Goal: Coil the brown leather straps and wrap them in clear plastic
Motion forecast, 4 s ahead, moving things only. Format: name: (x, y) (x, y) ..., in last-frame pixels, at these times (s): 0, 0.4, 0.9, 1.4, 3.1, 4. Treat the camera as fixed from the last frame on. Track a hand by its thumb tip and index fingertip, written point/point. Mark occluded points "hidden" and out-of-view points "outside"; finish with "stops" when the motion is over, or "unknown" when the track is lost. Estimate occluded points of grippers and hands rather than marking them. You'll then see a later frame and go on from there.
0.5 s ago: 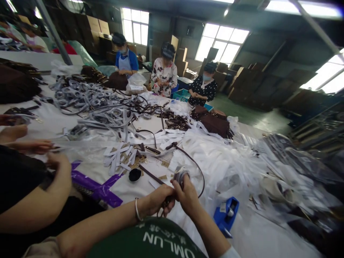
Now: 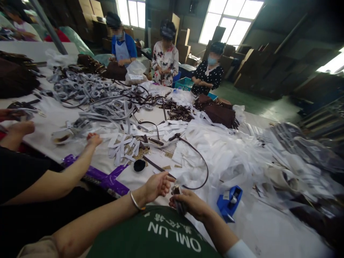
coiled brown strap in clear plastic sleeve: (178, 199) (179, 209) (165, 198) (135, 181) (183, 183) (181, 177)
white paper strip: hidden hidden hidden (156, 175) (182, 183) (182, 176)
left hand: (171, 172)/(174, 182) (176, 207)/(183, 201) (165, 193)/(170, 185) (132, 177)/(134, 175) (176, 184)/(182, 177) (180, 173)/(179, 179)
right hand: (174, 196)/(173, 196) (173, 199)/(171, 206) (168, 187)/(166, 184) (159, 178)/(159, 176) (180, 181)/(177, 180) (182, 182)/(180, 180)

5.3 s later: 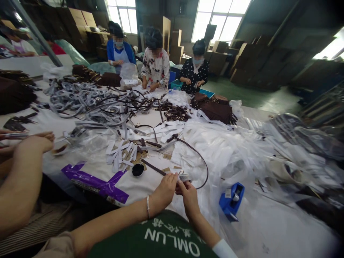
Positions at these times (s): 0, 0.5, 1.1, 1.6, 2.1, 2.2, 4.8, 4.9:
coiled brown strap in clear plastic sleeve: (183, 181) (190, 187) (191, 186) (186, 178) (180, 176) (181, 178) hidden hidden
brown strap in clear plastic sleeve: hidden hidden hidden hidden hidden hidden (159, 147) (158, 157)
white paper strip: (182, 181) (192, 191) (191, 188) (187, 181) (180, 179) (181, 181) hidden hidden
small piece of clear tape: hidden hidden (239, 215) (209, 199) (183, 180) (184, 183) hidden hidden
left hand: (174, 185)/(179, 177) (191, 191)/(188, 194) (193, 190)/(188, 192) (188, 185)/(185, 185) (181, 185)/(179, 183) (181, 183)/(179, 186) (161, 142)/(162, 144) (162, 141)/(161, 143)
right hand: (180, 180)/(178, 184) (203, 193)/(199, 195) (240, 214)/(236, 216) (214, 199)/(213, 205) (184, 182)/(187, 186) (184, 182)/(185, 183) (156, 151)/(156, 151) (161, 160)/(158, 162)

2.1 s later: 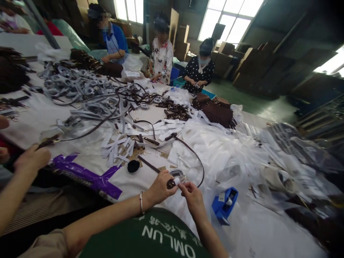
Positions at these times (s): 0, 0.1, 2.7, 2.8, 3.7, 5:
brown strap in clear plastic sleeve: hidden hidden (158, 146) (156, 157) (173, 190) (166, 182)
left hand: (178, 187)/(175, 185) (178, 185)/(175, 188) (160, 141)/(161, 143) (161, 140)/(160, 142) (162, 172)/(162, 170) (173, 214)/(171, 215)
right hand: (181, 184)/(183, 189) (181, 185)/(182, 186) (154, 150)/(154, 150) (159, 160)/(156, 162) (210, 215)/(200, 223) (187, 232)/(178, 235)

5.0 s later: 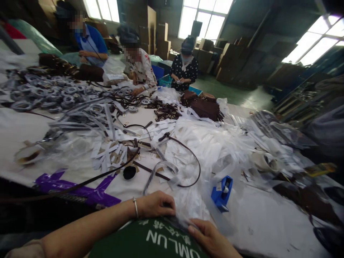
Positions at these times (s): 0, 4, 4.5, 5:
brown strap in clear plastic sleeve: (164, 183) (165, 166) (171, 190) (166, 190)
left hand: (175, 213)/(173, 214) (164, 160)/(161, 164) (171, 176)/(167, 184) (164, 182)/(161, 189)
right hand: (190, 227)/(182, 232) (167, 170)/(165, 165) (175, 190)/(174, 183) unknown

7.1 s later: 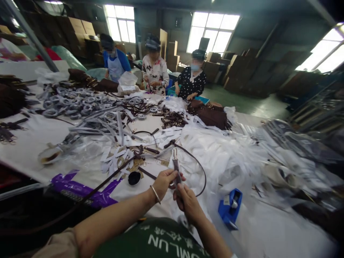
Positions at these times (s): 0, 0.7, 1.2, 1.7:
brown strap in clear plastic sleeve: (178, 181) (178, 185) (174, 180) (195, 196)
left hand: (177, 170)/(180, 175) (163, 145)/(164, 144) unknown
right hand: (179, 185)/(173, 191) (192, 207)/(184, 208) (242, 253)/outside (215, 206)/(208, 214)

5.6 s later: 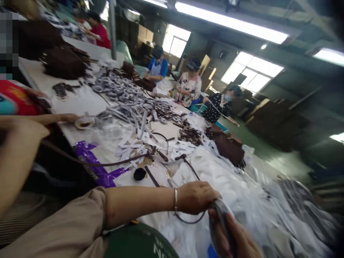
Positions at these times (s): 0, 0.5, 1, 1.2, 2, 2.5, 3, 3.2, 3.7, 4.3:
brown strap in clear plastic sleeve: (219, 219) (236, 210) (212, 208) (199, 211) (191, 220) (179, 214) (143, 195) (135, 198) (129, 202) (133, 173)
white paper strip: hidden hidden hidden hidden hidden hidden hidden hidden (138, 161) (148, 168)
left hand: (219, 214)/(223, 210) (224, 229)/(228, 226) (206, 206)/(210, 216) (195, 189)/(202, 202) (195, 197)/(197, 200) (184, 202)/(186, 200) (146, 187)/(144, 185) (138, 188)/(135, 189) (131, 192)/(131, 193) (131, 167)/(134, 163)

